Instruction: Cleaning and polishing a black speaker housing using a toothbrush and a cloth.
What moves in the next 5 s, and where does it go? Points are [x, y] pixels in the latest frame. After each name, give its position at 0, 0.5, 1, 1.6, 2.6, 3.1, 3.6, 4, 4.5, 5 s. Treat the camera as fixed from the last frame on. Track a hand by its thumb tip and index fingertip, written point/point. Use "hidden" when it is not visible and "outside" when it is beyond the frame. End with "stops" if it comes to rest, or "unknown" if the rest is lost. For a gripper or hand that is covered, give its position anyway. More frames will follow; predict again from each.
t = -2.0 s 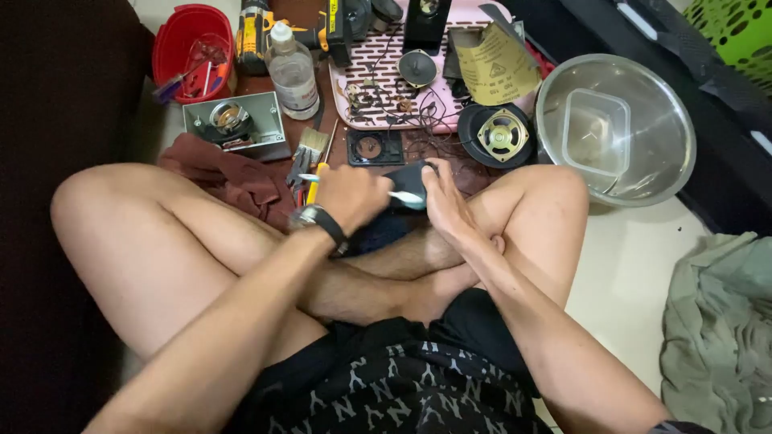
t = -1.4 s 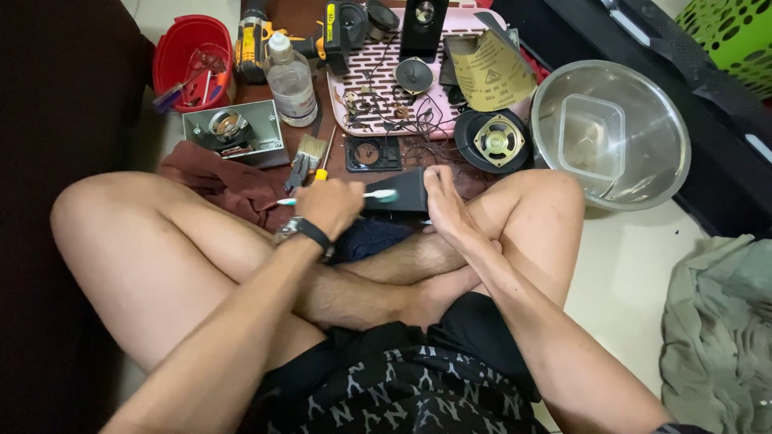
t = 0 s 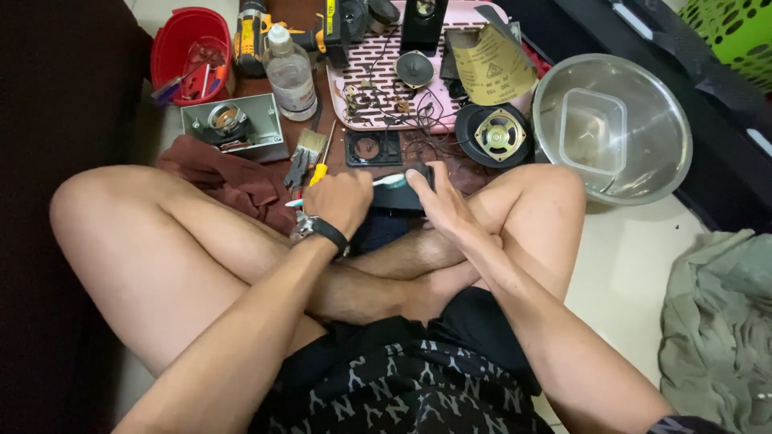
white and teal toothbrush: [350, 192] [333, 181] [340, 210] [352, 237] [343, 212] [354, 180] [371, 208] [371, 183] stops
black speaker housing: [398, 192] [395, 189] [387, 197] [405, 185] [382, 186] [385, 187] [389, 183] stops
left hand: [367, 169]/[354, 194] [344, 188]/[331, 192] [347, 220]/[347, 206] [362, 250]/[359, 235] [341, 235]/[347, 205] [353, 203]/[356, 178] [362, 243]/[374, 207] [365, 212]/[374, 172] [369, 204]/[383, 176] [364, 205]/[375, 176]
right hand: [409, 170]/[420, 167] [419, 164]/[429, 167] [406, 181]/[418, 170] [411, 187]/[435, 147] [375, 212]/[387, 161] [374, 215]/[387, 163] [377, 210]/[394, 159] stops

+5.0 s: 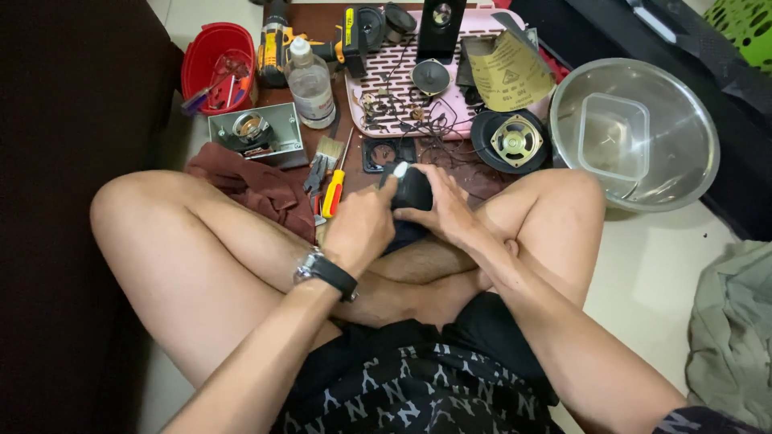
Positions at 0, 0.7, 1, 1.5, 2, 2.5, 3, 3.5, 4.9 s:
white and teal toothbrush: [392, 184] [392, 188] [389, 199] [391, 208] [398, 208] [380, 202] [388, 182] [378, 173] [366, 200]
black speaker housing: [409, 190] [409, 191] [405, 188] [407, 185] [408, 182] [412, 185] [411, 197] [403, 191] [429, 182]
left hand: [382, 209]/[393, 181] [385, 217]/[396, 182] [381, 230]/[391, 196] [386, 245]/[394, 204] [397, 240]/[399, 205] [386, 226]/[374, 188] [386, 208]/[389, 176] [372, 194]/[381, 167] [360, 214]/[370, 191]
right hand: [392, 214]/[412, 167] [391, 213]/[410, 166] [392, 214]/[410, 165] [395, 209]/[414, 160] [399, 206]/[420, 161] [396, 191]/[423, 159] [400, 185]/[426, 173] [389, 202]/[413, 169] [422, 199]/[448, 147]

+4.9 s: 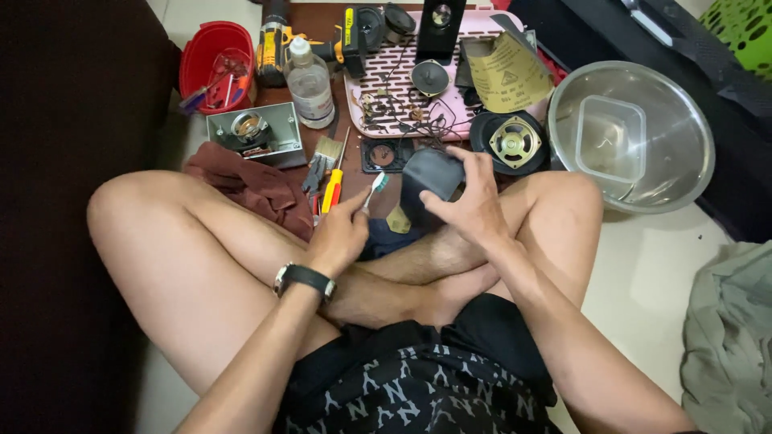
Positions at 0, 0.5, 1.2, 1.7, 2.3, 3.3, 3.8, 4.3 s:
white and teal toothbrush: [368, 200] [397, 201] [400, 199] [402, 192] [400, 180] [414, 174] [403, 172] [405, 171]
left hand: [361, 214]/[371, 192] [389, 229]/[401, 197] [385, 226]/[403, 192] [392, 216]/[405, 191] [397, 203]/[404, 178] [406, 199]/[419, 176] [395, 191]/[407, 171] [395, 195]/[405, 171]
right hand: [423, 200]/[449, 149] [408, 211]/[440, 161] [406, 213]/[441, 166] [407, 212]/[440, 167] [409, 211]/[440, 166] [406, 216]/[437, 168] [413, 213]/[445, 167] [409, 211]/[445, 165]

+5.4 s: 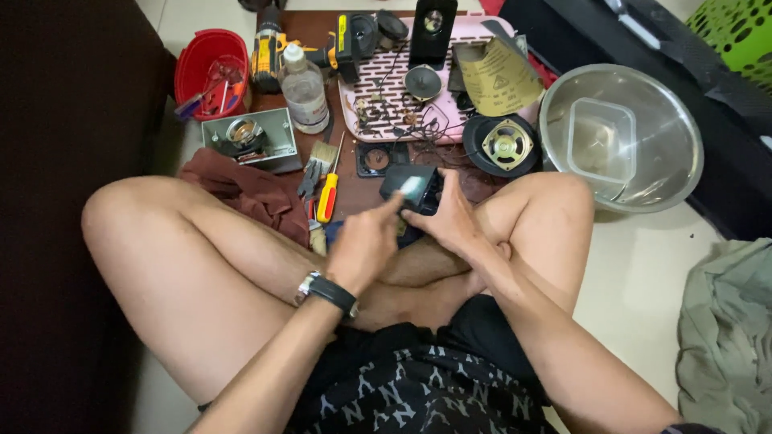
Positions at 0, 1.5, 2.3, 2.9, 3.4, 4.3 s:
white and teal toothbrush: [401, 198] [414, 205] [377, 188] [371, 193] [376, 192] [379, 201]
black speaker housing: [413, 189] [413, 190] [404, 183] [401, 185] [404, 185] [396, 200]
left hand: [388, 223]/[401, 196] [403, 231]/[419, 205] [379, 203]/[377, 184] [378, 203]/[375, 187] [383, 208]/[380, 191] [374, 222]/[383, 194]
right hand: [404, 216]/[438, 172] [410, 212]/[440, 176] [389, 196]/[416, 189] [395, 198]/[424, 187] [397, 194]/[425, 191] [394, 182]/[423, 196]

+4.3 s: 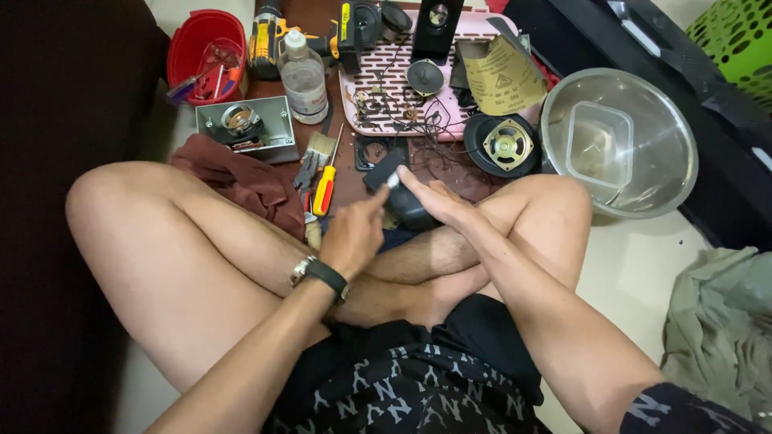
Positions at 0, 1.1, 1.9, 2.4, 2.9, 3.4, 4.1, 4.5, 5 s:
white and teal toothbrush: [385, 190] [387, 190] [332, 232] [332, 232] [332, 232] [332, 232] [332, 232] hidden hidden
black speaker housing: [399, 190] [423, 174] [428, 185] [412, 182] [413, 184] [420, 207] stops
maroon cloth: [241, 180] [241, 180] [222, 166] [347, 209] [373, 212] [364, 197] [359, 202] stops
left hand: [378, 212]/[388, 184] [373, 217]/[387, 196] [267, 152]/[251, 150] [434, 223]/[436, 199] [442, 225]/[447, 199] [417, 207]/[412, 182] [403, 222]/[415, 200] [380, 201]/[391, 184] [393, 210]/[400, 197]
right hand: [400, 172]/[426, 189] [438, 157]/[421, 168] [459, 160]/[417, 186] [428, 201]/[419, 206] [431, 218]/[420, 216] [456, 238]/[447, 235] [463, 252]/[453, 248] [465, 252]/[453, 249] [469, 254]/[458, 250]

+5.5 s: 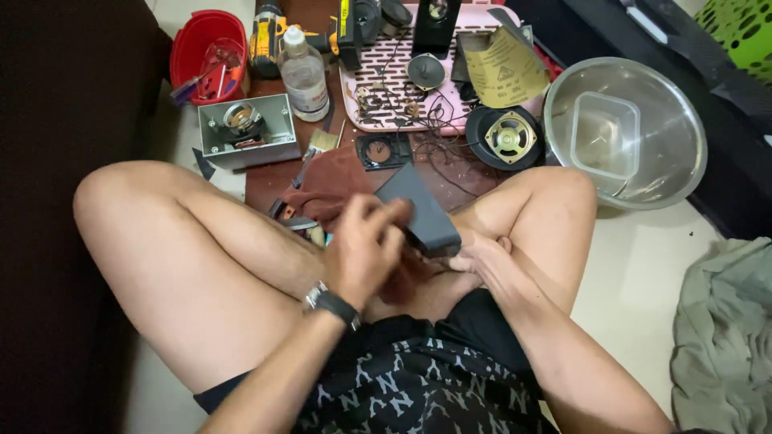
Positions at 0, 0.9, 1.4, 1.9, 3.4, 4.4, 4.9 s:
black speaker housing: [420, 211] [423, 216] [425, 220] [433, 193] [426, 195] [412, 188] hidden
maroon cloth: [346, 203] [347, 203] [343, 202] [350, 211] [356, 221] [361, 208] [354, 199]
left hand: [388, 229]/[399, 209] [383, 189]/[396, 171] [393, 197]/[406, 182] [430, 272]/[443, 269] [392, 260]/[400, 252] [422, 222]/[422, 207] [435, 187]/[439, 173]
right hand: [483, 271]/[470, 266] [496, 283]/[481, 276] [482, 242]/[464, 234] [465, 218]/[446, 211] [432, 199]/[417, 202] [428, 211]/[423, 219] [432, 213]/[424, 221]

